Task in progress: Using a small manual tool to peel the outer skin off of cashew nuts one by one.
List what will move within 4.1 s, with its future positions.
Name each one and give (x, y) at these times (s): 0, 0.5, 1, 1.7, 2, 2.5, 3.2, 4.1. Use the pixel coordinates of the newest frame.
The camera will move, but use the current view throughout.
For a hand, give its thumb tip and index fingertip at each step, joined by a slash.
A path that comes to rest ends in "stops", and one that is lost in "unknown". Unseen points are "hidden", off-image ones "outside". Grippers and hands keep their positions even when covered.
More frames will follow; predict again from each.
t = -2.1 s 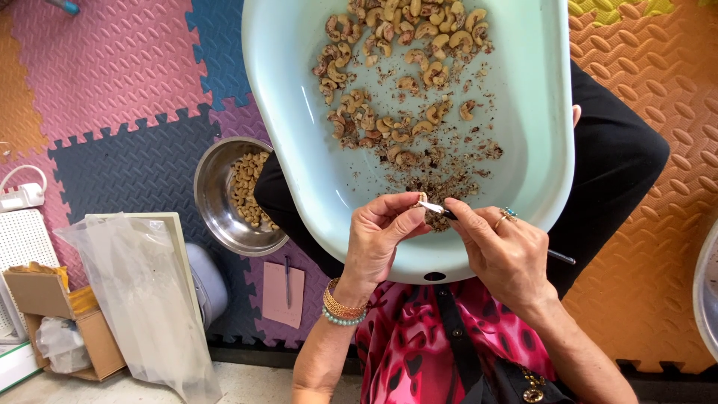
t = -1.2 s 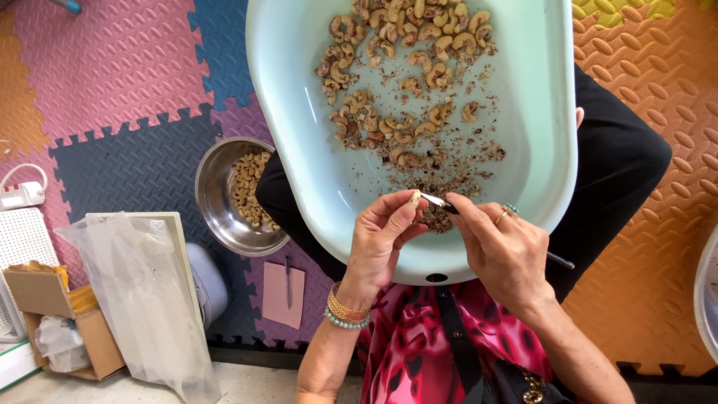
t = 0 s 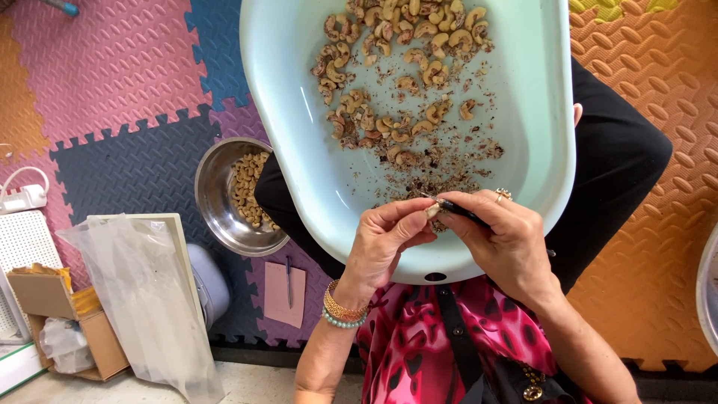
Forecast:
cashew nut: (432, 210) (429, 211) (419, 206) (419, 205) (420, 206) (423, 204) (423, 201) (417, 199)
left hand: (423, 214)/(427, 200) (419, 211)/(422, 197) (406, 203)/(409, 196) (406, 203)/(413, 193) (407, 203)/(415, 193) (413, 205)/(416, 193) (425, 214)/(418, 193) (415, 211)/(413, 191)
right hand: (448, 212)/(442, 195) (447, 218)/(445, 213) (461, 219)/(452, 208) (458, 219)/(452, 209) (454, 216)/(449, 206) stops

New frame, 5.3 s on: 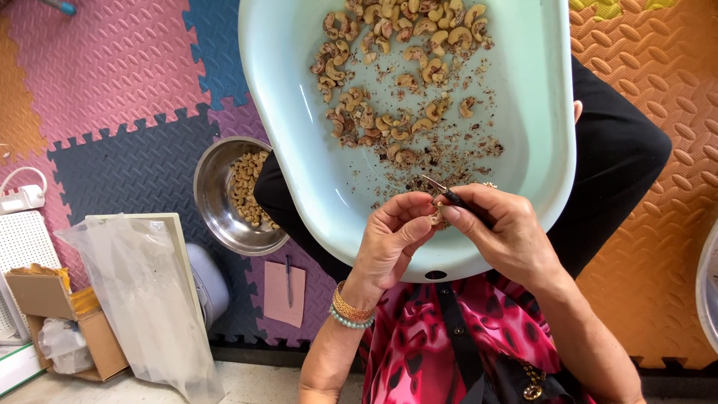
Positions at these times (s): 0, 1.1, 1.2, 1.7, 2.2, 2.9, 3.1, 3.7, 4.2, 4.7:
small black-handled peeling knife: (464, 205) (447, 222) (447, 221) (445, 222) (444, 223) (449, 221) (450, 213) (445, 221) (448, 216) (448, 212)
cashew nut: (436, 215) (415, 208) (415, 208) (416, 209) (416, 210) (423, 208) (424, 209) (419, 200) (420, 196) (422, 196)
left hand: (427, 217)/(425, 199) (420, 222)/(411, 194) (419, 222)/(410, 193) (421, 225)/(413, 198) (418, 224)/(414, 196) (421, 220)/(422, 192) (420, 218)/(424, 194) (415, 211)/(412, 182) (416, 207)/(416, 178) (415, 204)/(418, 178)
right hand: (451, 210)/(440, 207) (454, 225)/(445, 215) (452, 224)/(444, 214) (451, 224)/(444, 213) (450, 223)/(444, 213) (457, 221)/(449, 211) (464, 212)/(451, 201) (450, 222)/(438, 211) (453, 215)/(442, 205) (456, 214)/(447, 200)

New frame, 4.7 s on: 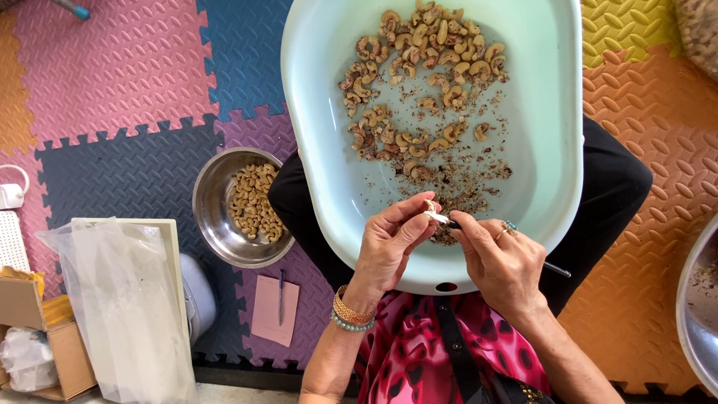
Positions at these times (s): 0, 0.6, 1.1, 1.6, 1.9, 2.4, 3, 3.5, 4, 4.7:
small black-handled peeling knife: (455, 224) (454, 221) (454, 218) (460, 222) (459, 221) (457, 221) (466, 216) (461, 224) (458, 225) (466, 212)
cashew nut: (431, 209) (433, 203) (432, 205) (433, 205) (433, 206) (434, 207) (442, 210) (435, 206) (433, 208) (452, 213)
left hand: (425, 216)/(427, 193) (428, 213)/(426, 203) (428, 214)/(427, 209) (426, 213)/(426, 207) (426, 214)/(426, 206) (428, 215)/(426, 208) (435, 219)/(435, 207) (434, 217)/(422, 209) (434, 219)/(419, 215) (446, 229)/(443, 222)

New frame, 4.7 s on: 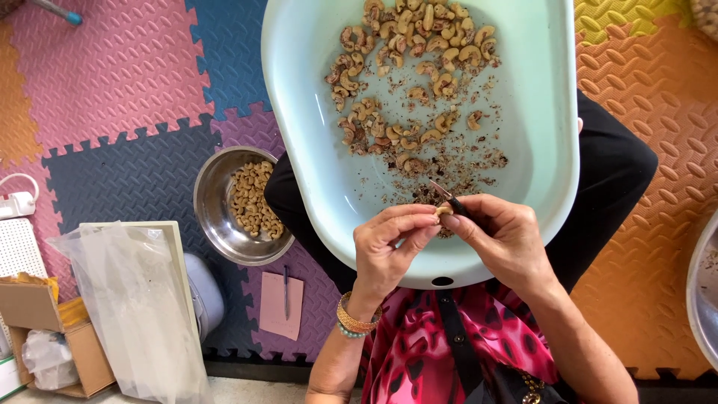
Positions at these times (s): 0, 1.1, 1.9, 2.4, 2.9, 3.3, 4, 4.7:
small black-handled peeling knife: (459, 208) (457, 233) (453, 232) (451, 231) (453, 227) (463, 222) stops
cashew nut: (443, 210) (429, 220) (427, 220) (428, 220) (428, 218) (431, 219) stops
right hand: (449, 220)/(444, 210) (462, 235)/(452, 224) (458, 234)/(452, 227) (456, 232)/(451, 225) (459, 227)/(453, 219) (473, 225)/(466, 217) (474, 228)/(459, 229) (472, 226)/(454, 228)

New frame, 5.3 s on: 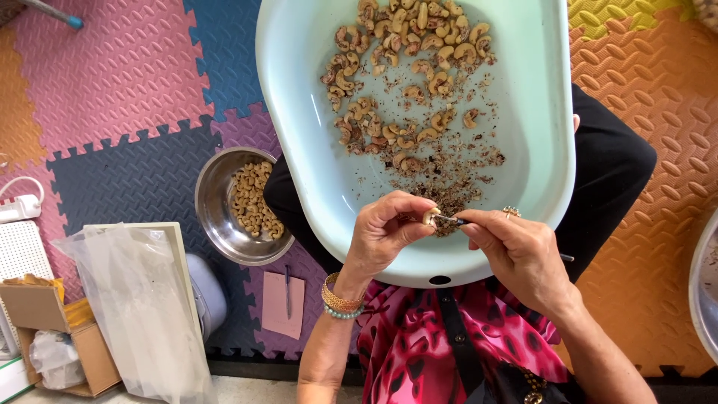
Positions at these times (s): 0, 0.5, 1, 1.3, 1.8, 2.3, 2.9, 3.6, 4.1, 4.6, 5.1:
small black-handled peeling knife: (462, 221) (463, 225) (463, 228) (464, 228) (458, 224) (464, 220) (461, 216) (462, 214) (461, 209) (478, 201) (477, 203)
cashew nut: (431, 215) (433, 219) (433, 216) (434, 215) (431, 211) (430, 204) (433, 206) (432, 204) (429, 204) (403, 215) hidden
left hand: (430, 228)/(429, 208) (431, 230)/(433, 210) (429, 226)/(436, 207) (431, 223)/(434, 202) (428, 223)/(429, 202) (420, 210)/(429, 196) (423, 212)/(430, 199) (422, 213)/(429, 199) (415, 207)/(428, 200) (395, 206)/(411, 205) (269, 211)/(267, 201)
right hand: (471, 227)/(458, 216) (472, 228)/(459, 223) (473, 231)/(457, 227) (465, 231)/(462, 218) (464, 224)/(459, 213) (472, 222)/(467, 210) (472, 216)/(465, 207) (473, 217)/(468, 206) (467, 212)/(463, 200) (484, 206)/(475, 195) (484, 211)/(483, 189)

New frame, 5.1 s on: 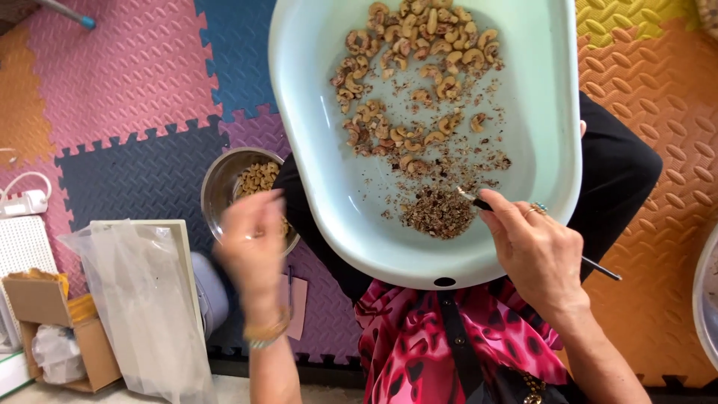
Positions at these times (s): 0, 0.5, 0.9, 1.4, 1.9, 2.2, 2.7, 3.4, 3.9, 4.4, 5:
small black-handled peeling knife: (484, 204) (481, 203) (493, 201) (478, 210) (474, 216) stops
cashew nut: hidden hidden (440, 160) (440, 194) (443, 197) (442, 197) (441, 201) (441, 205) (439, 201) (441, 211) (443, 211)
left hand: (278, 205)/(276, 194) (423, 148)/(413, 137) (441, 172)/(442, 158) (437, 211)/(440, 183) (441, 215)/(443, 185) (440, 215)/(443, 187) (440, 217)/(440, 190) (442, 224)/(437, 195) (436, 216)/(439, 186) (435, 221)/(443, 195) (439, 225)/(448, 199)
right hand: (490, 212)/(490, 190) (485, 209)/(485, 195) (495, 210)/(489, 194) (486, 217)/(476, 205) (482, 220)/(474, 206) (482, 219)/(474, 207) (486, 218)/(473, 208) (479, 219)/(470, 207) (486, 228)/(473, 216) (479, 224)/(470, 212) (482, 224)/(468, 213)

